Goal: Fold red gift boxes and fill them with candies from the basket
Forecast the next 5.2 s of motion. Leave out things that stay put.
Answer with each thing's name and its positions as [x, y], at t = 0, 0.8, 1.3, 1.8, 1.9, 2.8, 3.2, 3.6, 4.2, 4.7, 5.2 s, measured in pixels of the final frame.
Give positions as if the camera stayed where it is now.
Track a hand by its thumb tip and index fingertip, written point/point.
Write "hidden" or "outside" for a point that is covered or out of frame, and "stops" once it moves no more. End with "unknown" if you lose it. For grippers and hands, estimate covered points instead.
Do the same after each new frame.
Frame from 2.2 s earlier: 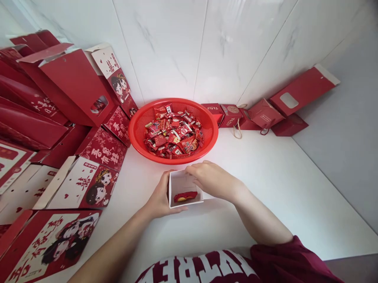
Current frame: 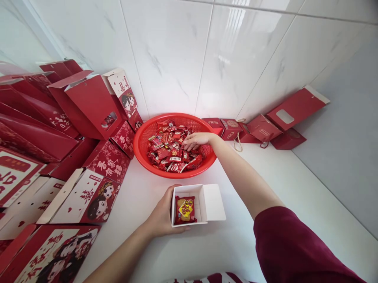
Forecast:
small red wrapped candy: hidden [190, 154] [195, 197] [201, 212] stops
red and gold wrapped candy: hidden hidden hidden hidden hidden [180, 173] [185, 197] hidden hidden hidden hidden
red candy with white label: hidden hidden hidden hidden hidden hidden hidden hidden hidden [178, 159] [179, 145]
right hand: [182, 144]/[182, 147] [188, 157]/[184, 155] [195, 198]/[192, 201] [195, 170]/[188, 177] [193, 159]/[185, 165] [184, 168]/[177, 169] [191, 198]/[190, 196] [192, 149]/[188, 147] [181, 160]/[178, 155] [182, 155]/[178, 156] [181, 145]/[180, 145]

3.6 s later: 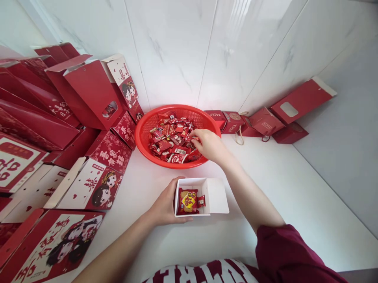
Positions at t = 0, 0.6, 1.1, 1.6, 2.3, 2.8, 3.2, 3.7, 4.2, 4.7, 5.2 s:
small red gift box with rounded flaps: [193, 197] [192, 198] [192, 198] [193, 197] [194, 200] [196, 202] [192, 203] [189, 202] [193, 199] [199, 209] [188, 204]
red candy with white label: hidden hidden [179, 150] [180, 136] [193, 189] [193, 189] hidden hidden hidden hidden hidden
left hand: [193, 221]/[187, 179] [192, 221]/[186, 180] [192, 222]/[186, 180] [193, 221]/[187, 180] [184, 226]/[184, 173] [176, 213]/[177, 187] [182, 207]/[191, 190] [179, 197]/[185, 195] [183, 196]/[182, 177] [189, 205]/[195, 189] [189, 225]/[194, 198]
right hand: [194, 140]/[190, 138] [182, 151]/[178, 146] [183, 146]/[179, 147] [183, 135]/[182, 135] [231, 178]/[224, 176] [218, 217]/[214, 185] [207, 231]/[200, 196] [200, 235]/[195, 216] [206, 206]/[205, 185] [209, 204]/[205, 181] [201, 209]/[201, 188]

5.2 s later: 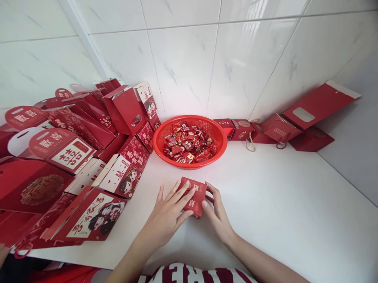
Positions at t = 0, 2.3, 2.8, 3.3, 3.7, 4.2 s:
small red gift box with rounded flaps: [193, 197] hidden [108, 176] [108, 176] [140, 179] [144, 178]
cream and red cartoon couple box: [122, 177] [122, 177] [122, 177] [166, 188] [173, 191] [196, 197]
right hand: [204, 203]/[206, 184] [203, 205]/[199, 208] [203, 205]/[199, 205] [169, 210]/[166, 181] [193, 215]/[181, 184] [197, 213]/[184, 188]

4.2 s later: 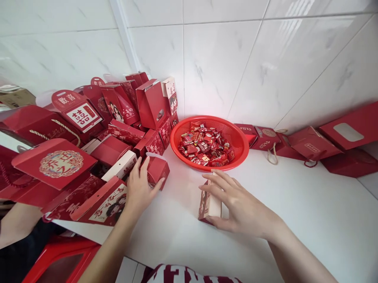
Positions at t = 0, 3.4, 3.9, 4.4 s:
cream and red cartoon couple box: [210, 200] [206, 192] stops
red double-happiness box with cord handle: [109, 150] hidden hidden [291, 167]
tall red floral gift box: [126, 131] [125, 134] [115, 118] [104, 100]
left hand: [161, 177]/[148, 157] [122, 119]/[124, 119] [104, 101]/[90, 96] [74, 78]/[74, 72]

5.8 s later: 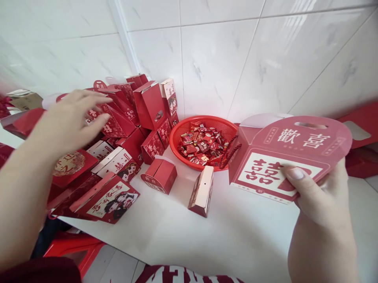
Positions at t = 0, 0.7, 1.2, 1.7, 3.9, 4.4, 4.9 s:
small red gift box with rounded flaps: [159, 175] [146, 173] [134, 171] [134, 171] [175, 186] [182, 185] [182, 186]
cream and red cartoon couple box: [201, 191] [201, 191] [201, 191] [201, 192] hidden [139, 170] [138, 166]
red double-happiness box with cord handle: [279, 165] [276, 163] [278, 163] [277, 163] [206, 222] stops
left hand: [111, 118]/[110, 102] [149, 179]/[150, 168] [175, 191]/[172, 169] [195, 203]/[191, 188] unknown
right hand: [277, 168]/[316, 124] [273, 167]/[307, 126] [273, 167]/[310, 125] [273, 167]/[310, 124] [189, 181]/[196, 190] [199, 185]/[203, 193] [201, 186]/[195, 181]

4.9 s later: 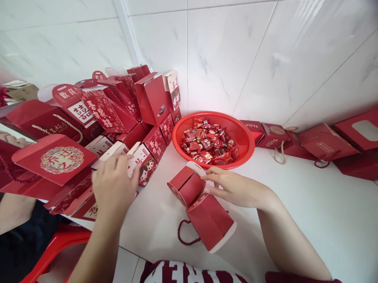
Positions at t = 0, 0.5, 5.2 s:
small red gift box with rounded flaps: [187, 186] [188, 184] [82, 140]
red box with round gold emblem: [60, 161] [60, 161] [174, 216]
left hand: [141, 167]/[136, 159] [182, 185]/[180, 168] [135, 206]/[139, 203]
right hand: [207, 187]/[199, 180] [200, 200]/[185, 185] [198, 238]/[194, 155]

